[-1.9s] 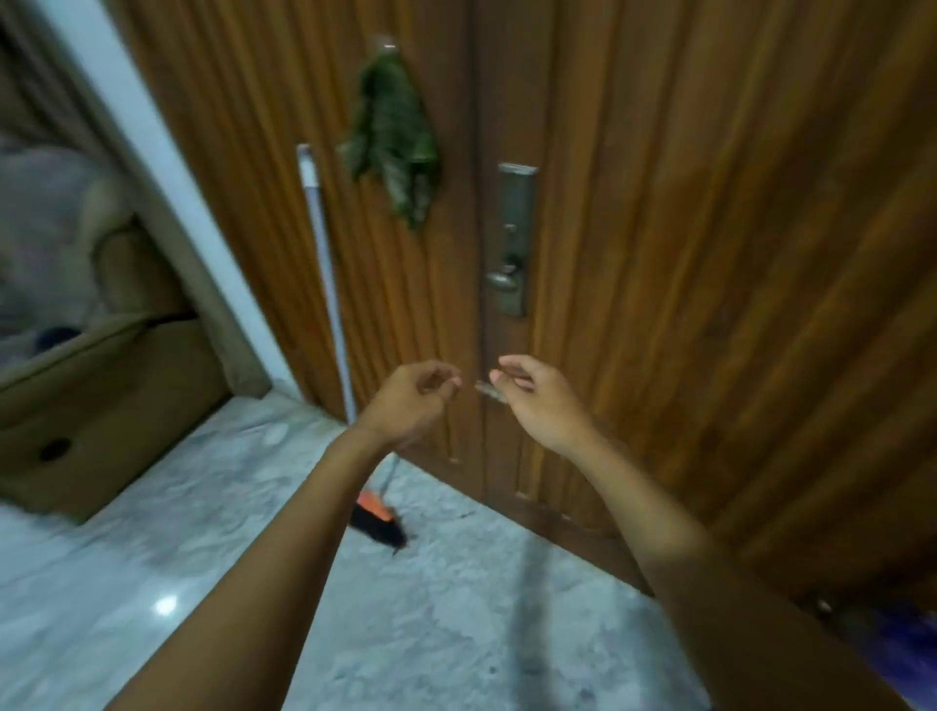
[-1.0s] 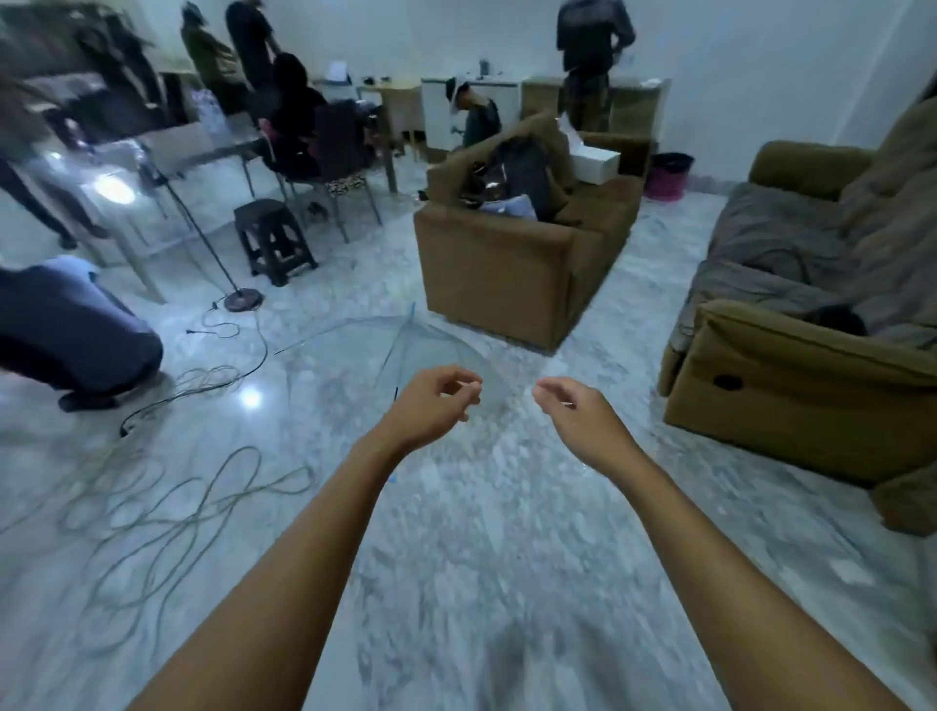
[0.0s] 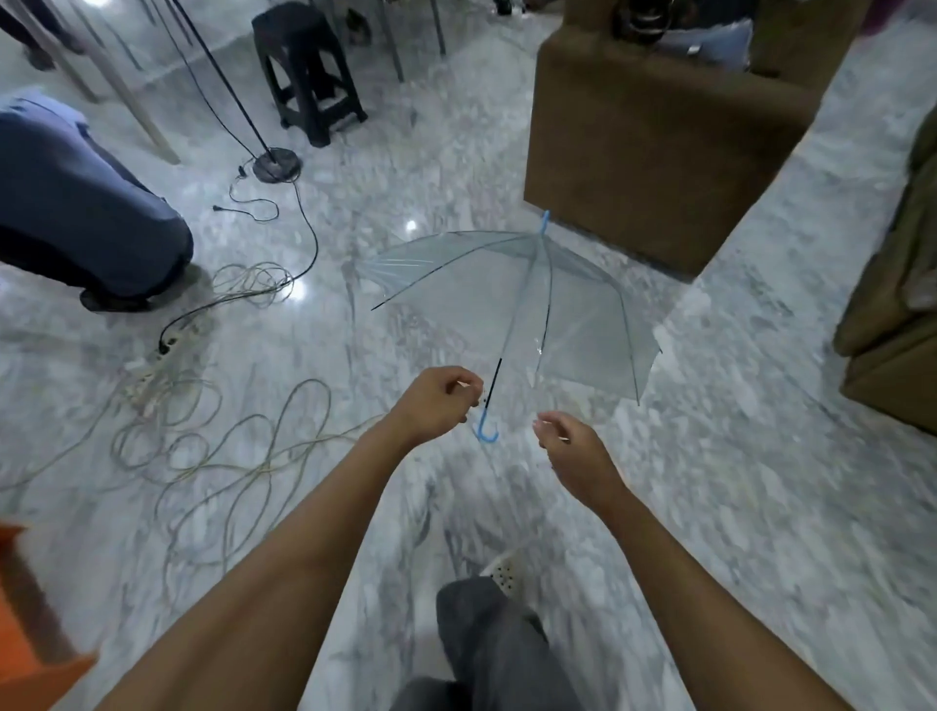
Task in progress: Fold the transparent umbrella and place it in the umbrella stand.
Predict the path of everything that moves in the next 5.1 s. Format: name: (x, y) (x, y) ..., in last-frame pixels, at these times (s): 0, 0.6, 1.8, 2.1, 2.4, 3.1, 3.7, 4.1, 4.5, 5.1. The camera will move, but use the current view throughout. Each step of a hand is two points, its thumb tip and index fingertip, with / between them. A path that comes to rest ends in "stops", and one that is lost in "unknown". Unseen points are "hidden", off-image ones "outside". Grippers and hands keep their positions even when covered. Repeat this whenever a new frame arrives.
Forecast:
transparent umbrella with blue handle: (515, 305) (515, 305) (536, 284) (522, 277) (526, 279) (504, 274) (495, 276) (482, 279) (530, 273) (512, 262)
left hand: (474, 385)/(482, 391) (471, 368)/(475, 370) (532, 310)/(540, 316) (522, 290)/(528, 301) (532, 305)/(533, 317) (523, 297)/(517, 309) (513, 299)/(507, 302) (503, 296)/(498, 303) (539, 314)/(541, 324) (524, 306)/(528, 319)
right hand: (537, 425)/(534, 420) (500, 397)/(499, 399) (526, 352)/(520, 356) (524, 356)/(517, 357) (530, 348)/(523, 352) (525, 353)/(515, 360) (511, 362)/(507, 367) (517, 368)/(518, 379) (528, 350)/(526, 358) (528, 348)/(523, 350)

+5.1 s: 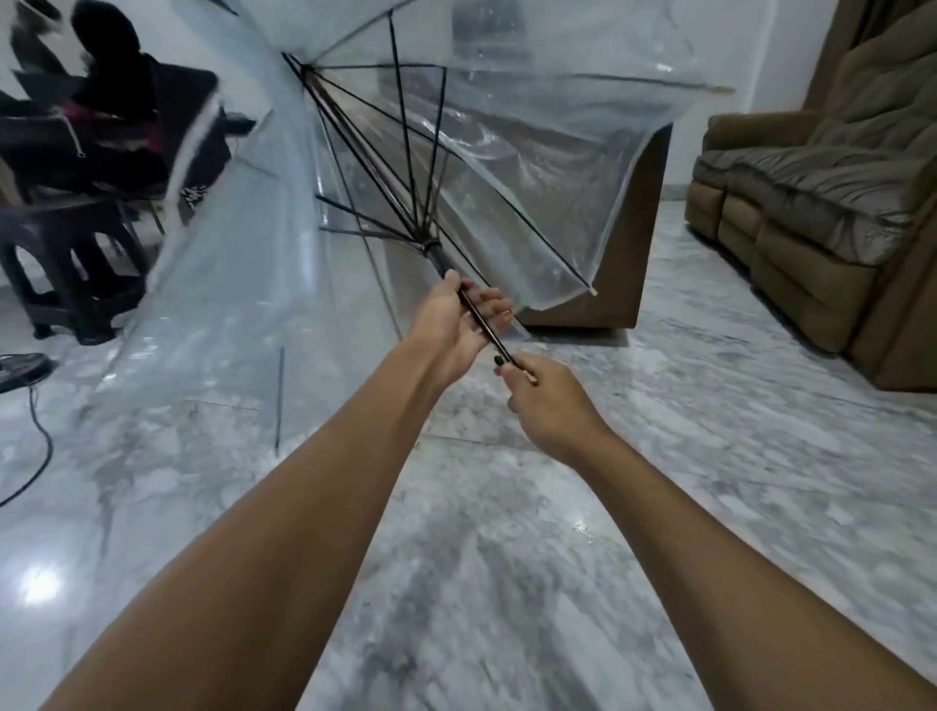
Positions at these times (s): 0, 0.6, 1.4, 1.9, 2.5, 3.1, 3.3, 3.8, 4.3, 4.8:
transparent umbrella with blue handle: (403, 205) (482, 205) (533, 225) (501, 178) hidden hidden hidden hidden hidden hidden
left hand: (458, 278)/(479, 289) (523, 309)/(534, 317) (598, 331)/(591, 338) (456, 241)/(507, 128) unknown
right hand: (503, 359)/(492, 380) (520, 333)/(496, 351) (584, 355)/(565, 367) (641, 211)/(657, 261) unknown

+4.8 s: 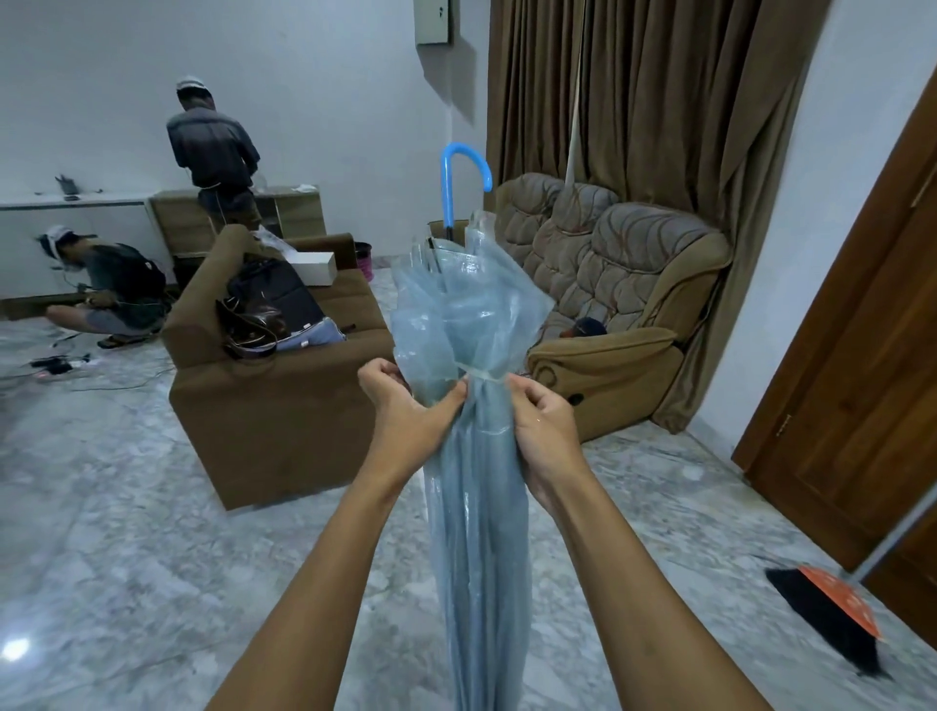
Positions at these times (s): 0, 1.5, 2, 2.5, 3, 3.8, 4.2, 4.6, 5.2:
transparent umbrella with blue handle: (474, 432) (479, 434) (448, 433) (466, 425) (478, 408) (504, 463) (485, 461) (504, 447) (499, 422)
left hand: (473, 380)/(416, 365) (486, 407)/(482, 375) (438, 338)/(415, 319) (461, 333)/(445, 326) (478, 329)/(478, 316) (515, 318)/(482, 317) (485, 315)/(480, 316) (532, 461)/(490, 370) (529, 462)/(509, 379)
right hand: (491, 378)/(486, 381) (515, 381)/(507, 380) (470, 401)/(471, 412) (493, 382)/(492, 392) (482, 393)/(474, 399) (512, 400)/(508, 409) (492, 410)/(489, 420) (522, 389)/(522, 399) (500, 377)/(488, 397)

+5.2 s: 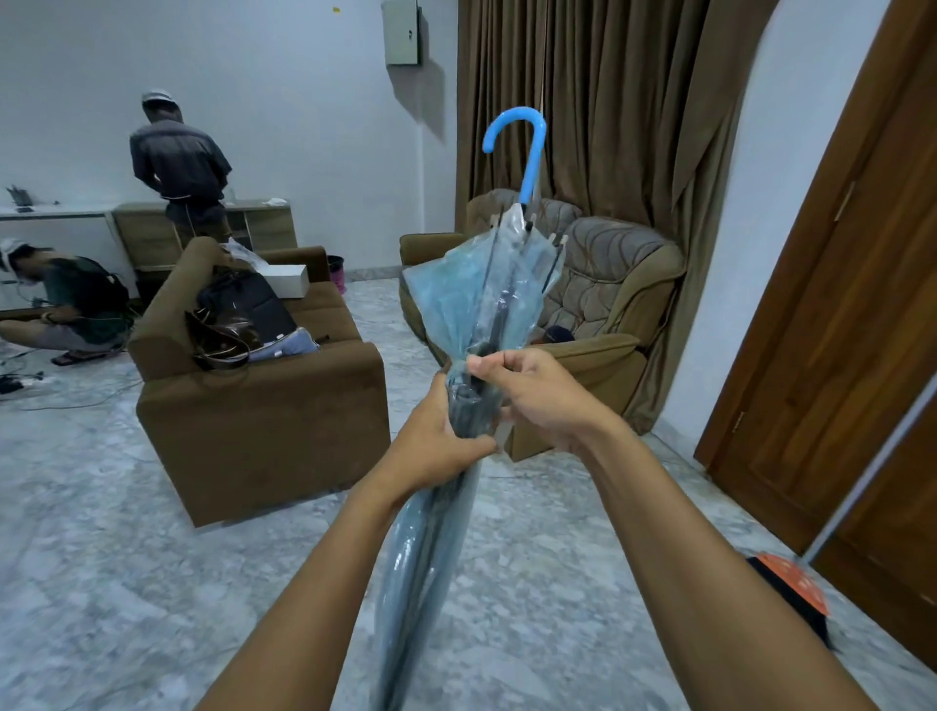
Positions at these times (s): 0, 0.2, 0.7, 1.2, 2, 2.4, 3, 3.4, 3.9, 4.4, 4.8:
transparent umbrella with blue handle: (468, 403) (456, 399) (459, 402) (469, 382) (532, 402) (741, 437) outside outside outside outside outside
left hand: (497, 438)/(478, 366) (474, 412)/(468, 362) (476, 398)/(473, 354) (465, 378)/(451, 336) (546, 413)/(556, 384) (745, 452)/(752, 431) outside outside outside outside outside
right hand: (469, 361)/(459, 379) (472, 353)/(470, 365) (489, 343)/(481, 350) (472, 343)/(479, 357) (572, 377)/(561, 382) (777, 406)/(766, 421) outside outside outside outside outside

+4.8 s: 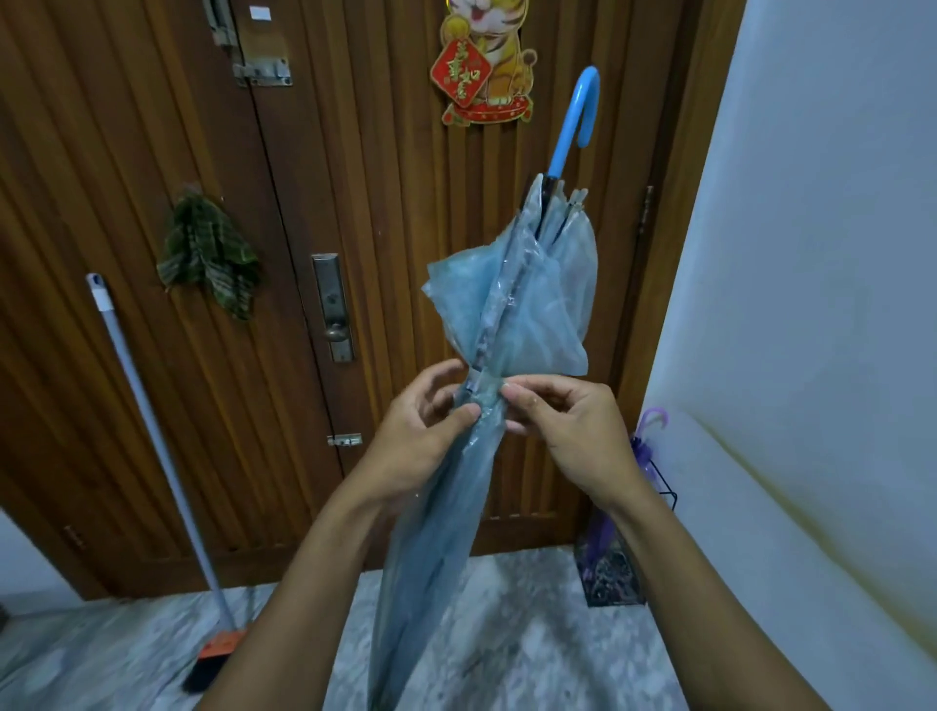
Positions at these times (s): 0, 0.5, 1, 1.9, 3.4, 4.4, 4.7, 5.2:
transparent umbrella with blue handle: (477, 403) (455, 394) (454, 402) (496, 393) (661, 339) (647, 436) (646, 447) (656, 450)
left hand: (481, 409)/(471, 365) (447, 384)/(443, 356) (447, 393)/(442, 365) (465, 364)/(479, 355) (648, 361)/(652, 345) (653, 417)/(642, 405) (648, 427)/(642, 421) (654, 432)/(650, 427)
right hand: (509, 390)/(501, 382) (478, 363)/(465, 361) (469, 363)/(456, 368) (487, 382)/(495, 347) (668, 320)/(695, 307) (641, 447)/(654, 442) (643, 458)/(651, 459) (650, 461)/(658, 456)

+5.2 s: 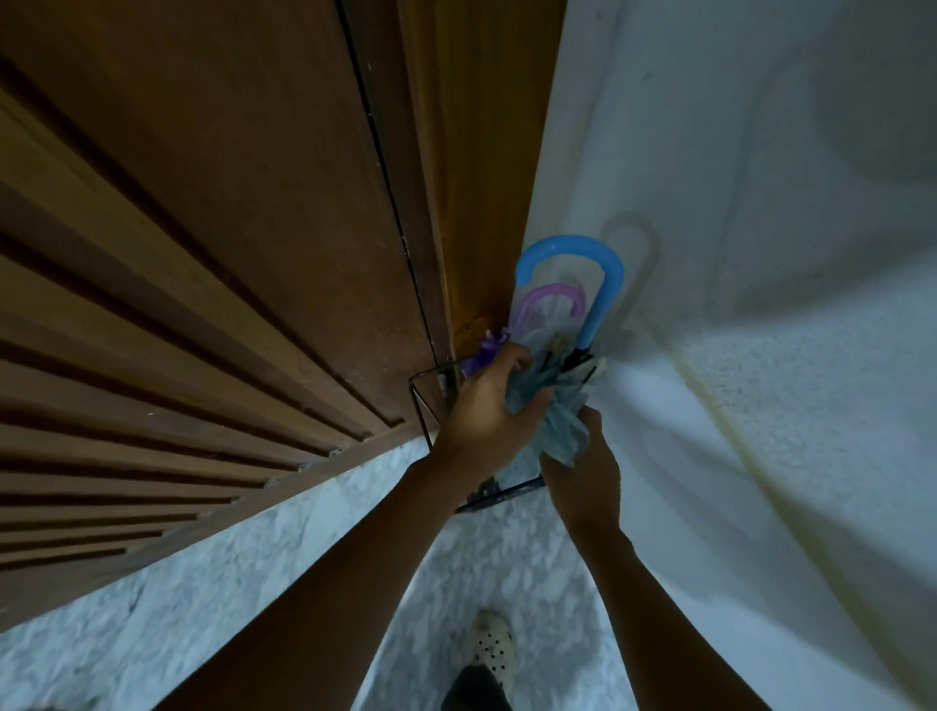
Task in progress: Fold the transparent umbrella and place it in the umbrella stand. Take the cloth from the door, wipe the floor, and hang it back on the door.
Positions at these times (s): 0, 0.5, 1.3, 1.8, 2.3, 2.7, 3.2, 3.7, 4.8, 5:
transparent umbrella with blue handle: (553, 410) (537, 438) (547, 419) stops
left hand: (546, 388)/(537, 366) (518, 406)/(514, 413) (333, 456)/(345, 457) unknown
right hand: (539, 431)/(556, 416) (521, 464)/(562, 420) (419, 442)/(450, 391) unknown

